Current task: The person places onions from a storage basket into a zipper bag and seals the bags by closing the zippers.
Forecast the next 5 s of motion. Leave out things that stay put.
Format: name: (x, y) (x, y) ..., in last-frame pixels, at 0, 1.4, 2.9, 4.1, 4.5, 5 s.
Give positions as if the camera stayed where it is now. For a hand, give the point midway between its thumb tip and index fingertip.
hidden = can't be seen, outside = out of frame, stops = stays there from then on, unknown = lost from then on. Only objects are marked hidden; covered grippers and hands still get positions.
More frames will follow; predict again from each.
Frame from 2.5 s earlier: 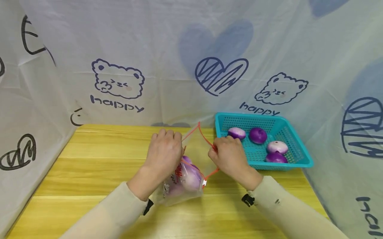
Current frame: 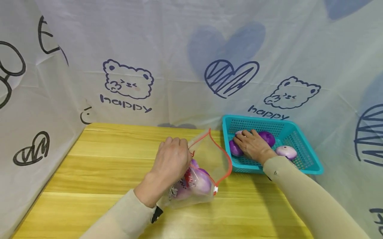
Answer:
clear zipper bag with red zip: (199, 174) (200, 174) (198, 170) (193, 169) (193, 171) (196, 167)
purple onion: (236, 148) (247, 146) (225, 139) (199, 155) stops
left hand: (184, 150) (186, 150) (187, 145) (181, 141) (178, 138) (187, 138)
right hand: (234, 142) (244, 146) (225, 137) (220, 151) (223, 149) (222, 143)

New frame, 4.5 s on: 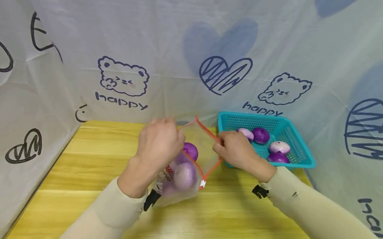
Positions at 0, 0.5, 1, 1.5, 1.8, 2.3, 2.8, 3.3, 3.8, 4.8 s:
clear zipper bag with red zip: (188, 166) (192, 163) (193, 165) stops
purple and white onion: (246, 135) (246, 135) (246, 135) (246, 135) (246, 135) (246, 135) (246, 135) (241, 133) (241, 133) (238, 125)
left hand: (173, 134) (182, 135) (184, 139) (184, 141) stops
right hand: (218, 145) (216, 139) (220, 145) (218, 143) (231, 131) (246, 128) (240, 134) (241, 132) (239, 133) (237, 127)

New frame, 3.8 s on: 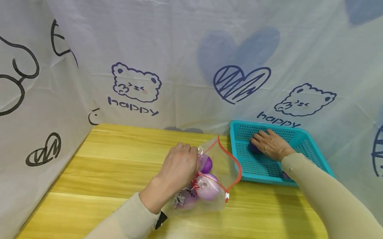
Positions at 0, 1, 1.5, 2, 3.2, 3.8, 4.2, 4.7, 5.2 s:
clear zipper bag with red zip: (206, 180) (206, 179) (205, 179) (202, 182) (199, 181) (199, 183) (203, 185) stops
purple and white onion: (256, 145) (255, 139) (248, 144) (224, 162) (215, 175) stops
left hand: (194, 157) (195, 155) (197, 154) (196, 152) (191, 155) (193, 149) (197, 153) (195, 153) (194, 154)
right hand: (252, 142) (250, 138) (245, 141) (221, 156) (225, 164) (229, 165) (229, 167) (233, 163) (252, 148)

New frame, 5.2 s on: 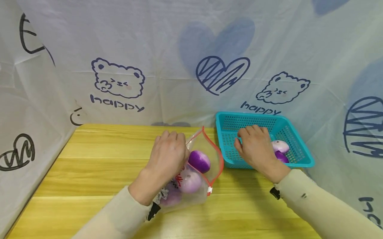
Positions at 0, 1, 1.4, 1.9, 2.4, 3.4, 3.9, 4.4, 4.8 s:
clear zipper bag with red zip: (191, 174) (192, 175) (192, 174) (191, 175) (191, 174) (191, 174) (190, 173) (184, 177) (183, 177)
dark purple onion: (259, 135) (259, 135) (259, 135) (256, 135) (257, 136) (245, 128) (230, 125) (199, 154) (194, 159)
left hand: (180, 145) (181, 148) (183, 149) (183, 149) (183, 149) (181, 147) (180, 141) (182, 139) (179, 137)
right hand: (236, 136) (263, 132) (256, 131) (255, 133) (254, 132) (242, 130) (227, 128) (196, 153) (192, 154)

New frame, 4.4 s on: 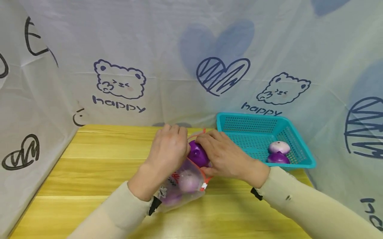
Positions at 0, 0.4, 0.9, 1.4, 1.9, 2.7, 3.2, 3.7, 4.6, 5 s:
clear zipper bag with red zip: (184, 177) (183, 177) (185, 169) (185, 173) (187, 174) stops
dark purple onion: (278, 158) (278, 158) (278, 158) (278, 158) (278, 158) (278, 158) (278, 158) (278, 158) (250, 150) (250, 146)
left hand: (183, 139) (180, 137) (173, 140) (180, 138) (179, 144) (175, 145) (174, 146) (176, 146) stops
right hand: (196, 153) (192, 154) (212, 156) (209, 150) (214, 151) (248, 139) (273, 143) (273, 146) (247, 149) (247, 146)

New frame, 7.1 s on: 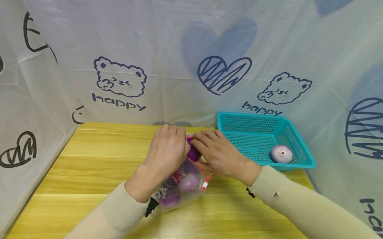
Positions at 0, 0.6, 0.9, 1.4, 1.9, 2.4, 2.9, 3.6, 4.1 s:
right hand: (191, 151) (194, 149) (206, 143) (210, 147) (239, 139) (261, 141) (274, 145) (277, 145) (277, 145)

